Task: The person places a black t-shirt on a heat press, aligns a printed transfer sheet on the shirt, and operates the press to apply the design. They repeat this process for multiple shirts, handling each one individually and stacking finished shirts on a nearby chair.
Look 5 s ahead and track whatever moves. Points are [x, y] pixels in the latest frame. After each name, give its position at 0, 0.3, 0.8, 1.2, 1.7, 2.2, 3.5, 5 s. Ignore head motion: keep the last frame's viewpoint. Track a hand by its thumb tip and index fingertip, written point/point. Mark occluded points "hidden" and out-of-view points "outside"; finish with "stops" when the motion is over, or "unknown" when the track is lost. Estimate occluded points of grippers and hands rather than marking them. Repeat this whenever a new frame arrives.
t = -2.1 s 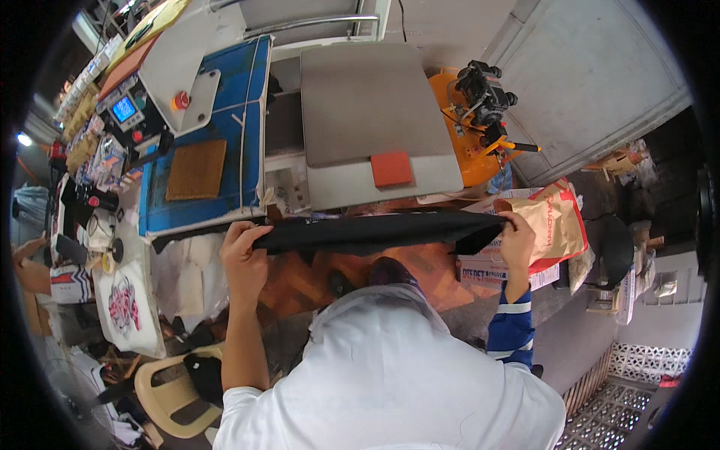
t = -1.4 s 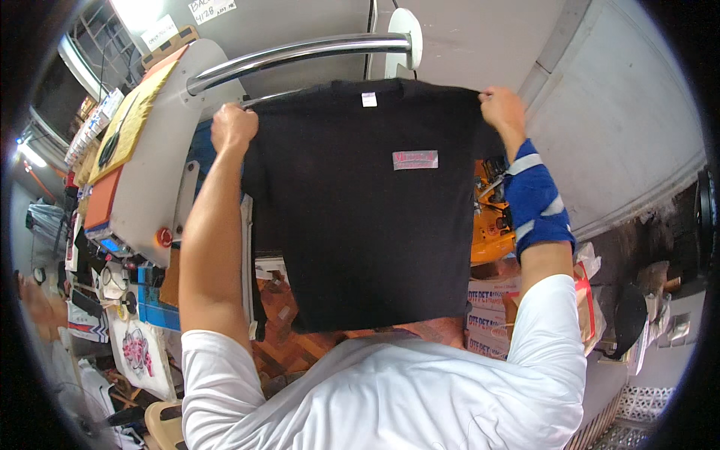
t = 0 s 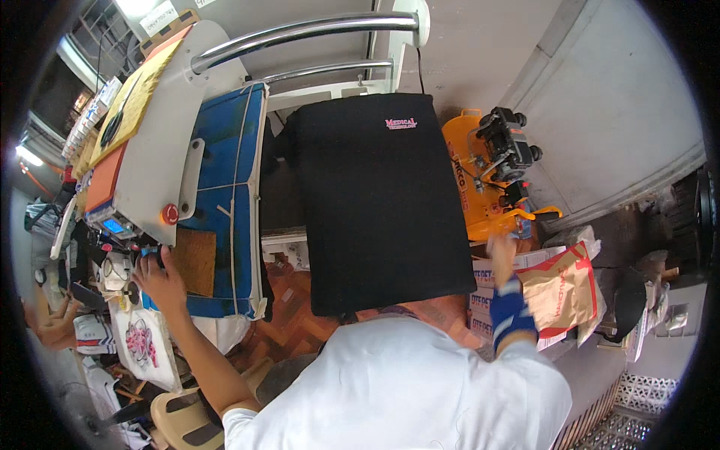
black t-shirt: hidden hidden [185, 250] [185, 250] [185, 250] [189, 226] [278, 319] [191, 214]
small clear logo backing film: [504, 234] [450, 350] [309, 364] [216, 333] hidden hidden hidden hidden
blue and white heat press head: [193, 180] [197, 180] [234, 257] [284, 166] [402, 127] [391, 156] [369, 145] [369, 145]
left hand: [166, 249]/[154, 251] [190, 230]/[169, 234] [314, 361]/[313, 349] [213, 325]/[216, 323] [236, 330]/[242, 333] [182, 271]/[199, 274] [233, 303]/[246, 297] [130, 164]/[130, 164]
right hand: [495, 234]/[493, 237] [458, 343]/[457, 339] [318, 354]/[315, 349] [333, 147]/[400, 109] [512, 147]/[544, 136] [500, 169]/[547, 166] [74, 390]/[75, 357] [269, 110]/[279, 104]

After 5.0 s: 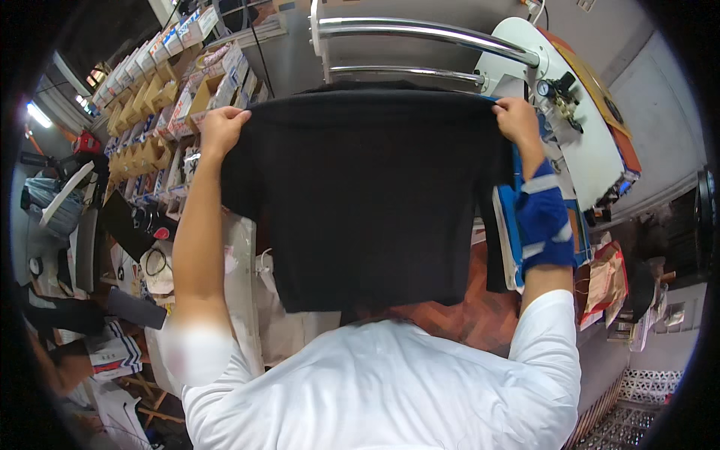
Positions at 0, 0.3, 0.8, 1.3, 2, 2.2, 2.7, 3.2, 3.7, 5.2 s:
black t-shirt: [369, 197] [369, 202] [372, 203] [374, 199] [372, 191] [366, 195] [371, 195] [371, 179] [380, 220] [373, 192]
left hand: [249, 117]/[242, 119] [276, 114]/[276, 117] [348, 127]/[353, 115] [328, 115]/[333, 105] [342, 114]/[344, 106] [350, 117]/[354, 109] [358, 126]/[368, 114] [283, 182]/[284, 175] [274, 262]/[279, 264] [287, 135]/[301, 144]
right hand: [497, 110]/[499, 108] [455, 108]/[451, 109] [418, 117]/[423, 110] [419, 117]/[424, 112] [381, 118]/[383, 105] [366, 121]/[368, 112] [369, 120]/[370, 112] [416, 165]/[424, 147] [472, 247]/[465, 248] [443, 130]/[434, 135]

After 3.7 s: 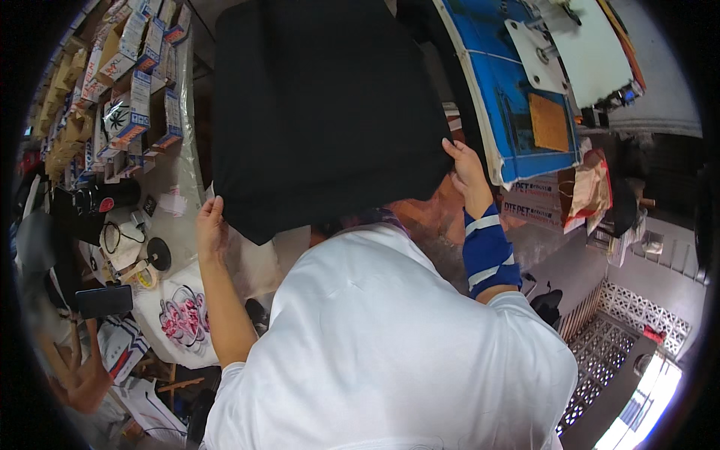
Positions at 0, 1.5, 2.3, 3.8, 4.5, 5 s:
black t-shirt: [326, 118] [317, 86] [309, 84] [309, 106] stops
left hand: [219, 195]/[225, 195] [210, 51]/[229, 57] [204, 46]/[203, 58] [256, 241]/[263, 236] [243, 349]/[233, 329] [243, 319]/[242, 311]
right hand: [445, 140]/[437, 141] [398, 14]/[388, 20] [409, 8]/[409, 15] [395, 87]/[399, 82] [261, 223]/[263, 220] [272, 223]/[271, 220]

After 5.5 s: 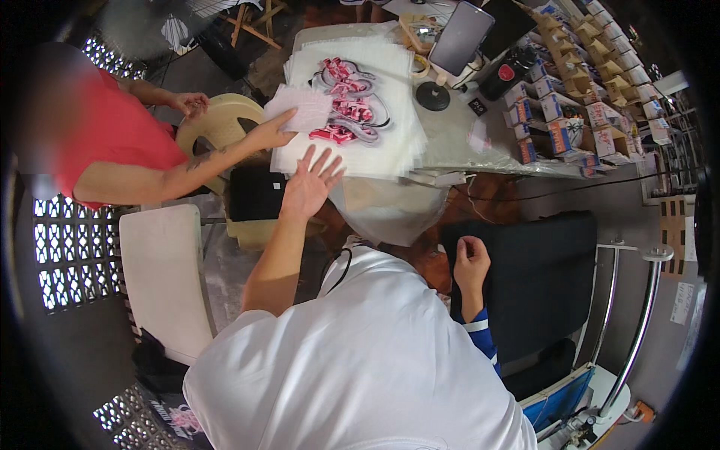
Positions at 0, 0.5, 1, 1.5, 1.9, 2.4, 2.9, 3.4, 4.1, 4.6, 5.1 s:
bunch of small pink logo transfers: [299, 109] [299, 109] [365, 137] [374, 140] [382, 141] [394, 138] [475, 116] [469, 119] stops
small pink logo transfer: hidden hidden hidden hidden hidden hidden [475, 150] [491, 179] [512, 286] stops
small pink logo transfer strip: hidden hidden hidden hidden hidden hidden hidden [380, 146] [425, 102] stops
small pale transfer slip: hidden hidden hidden hidden hidden hidden hidden hidden [359, 126] [412, 121] [407, 118]
left hand: [299, 161]/[316, 147] [343, 124]/[336, 118] [360, 137]/[347, 107] [360, 148]/[340, 127] [370, 152]/[356, 131] [390, 143]/[387, 132] [444, 124]/[447, 111] [378, 155]/[370, 138] [382, 132]/[370, 122] [416, 129]/[400, 117] [346, 145]/[335, 132]
right hand: [461, 241]/[462, 239] [478, 279]/[477, 277] [419, 237]/[416, 237] [379, 172]/[398, 161] [389, 163]/[402, 162] [398, 148]/[408, 154] [482, 149]/[485, 160] [496, 181]/[493, 187] [512, 289]/[509, 290] [509, 294]/[503, 295] [510, 293]/[504, 294]

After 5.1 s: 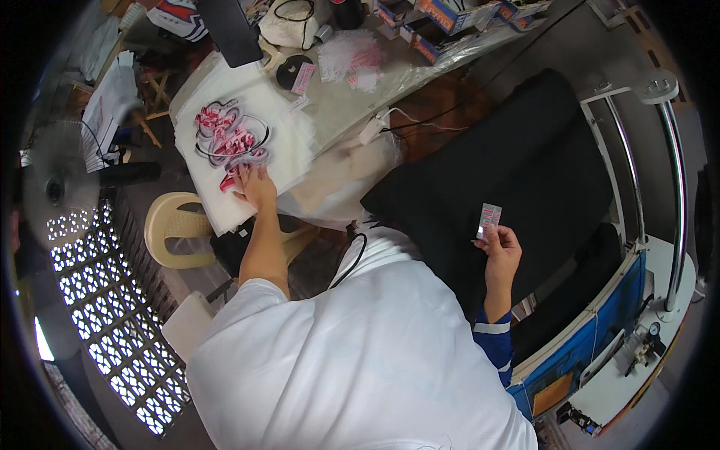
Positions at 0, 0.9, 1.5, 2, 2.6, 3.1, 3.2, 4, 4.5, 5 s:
small pink logo transfer: [489, 220] [490, 221] [486, 246] [510, 251] [517, 217] hidden hidden hidden hidden hidden
small pink logo transfer strip: [303, 78] [303, 78] [312, 75] [321, 73] hidden hidden hidden hidden hidden hidden
large Medical Technology transfer sheet: [231, 141] [231, 141] [231, 141] [231, 141] [231, 141] [231, 141] [231, 141] [229, 143] [254, 159] [537, 210]
left hand: [265, 167]/[250, 163] [273, 137]/[266, 127] [316, 72]/[309, 70] [324, 74]/[303, 62] [508, 205]/[515, 194] [327, 96]/[327, 100] [310, 106]/[305, 107] [258, 164]/[251, 154] [371, 200]/[383, 172] [468, 210]/[487, 188]
right hand: [492, 225]/[488, 227] [489, 225]/[486, 227] [486, 251]/[486, 252] [510, 257]/[508, 258] [524, 233]/[522, 230] [522, 234]/[524, 233] [526, 232]/[528, 232] [534, 224]/[536, 225] [479, 220]/[482, 195] [521, 258]/[524, 251]

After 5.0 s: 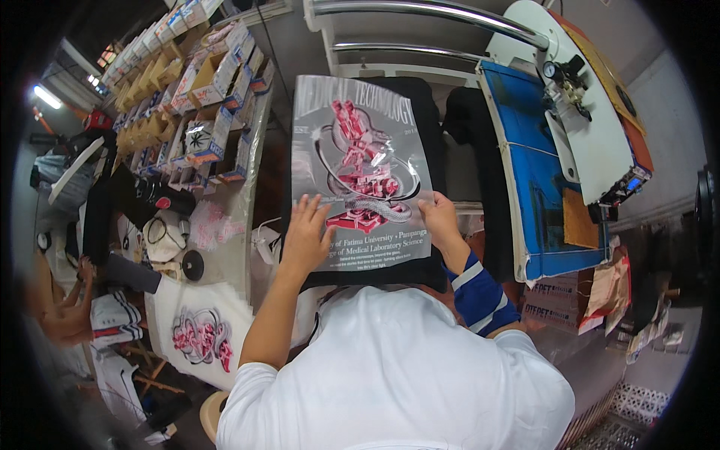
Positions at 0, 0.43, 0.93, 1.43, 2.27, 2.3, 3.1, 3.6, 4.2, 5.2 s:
large Medical Technology transfer sheet: [360, 174] [365, 175] [363, 169] [365, 171] [364, 180] [364, 180] [367, 173] [366, 175] [365, 176] [375, 185]
left hand: [334, 230]/[327, 205] [327, 225]/[321, 198] [322, 217]/[318, 192] [317, 209]/[315, 189] [362, 103]/[366, 92] [363, 102]/[368, 91] [314, 217]/[312, 195] [313, 215]/[311, 194] [314, 216]/[313, 195] [287, 112]/[288, 114]
right hand: [418, 202]/[415, 196] [422, 220]/[430, 201] [413, 218]/[424, 196] [412, 223]/[422, 199] [410, 227]/[420, 204] [409, 227]/[420, 204] [413, 222]/[423, 200] [413, 220]/[422, 198] [413, 218]/[421, 199] [446, 110]/[444, 112]

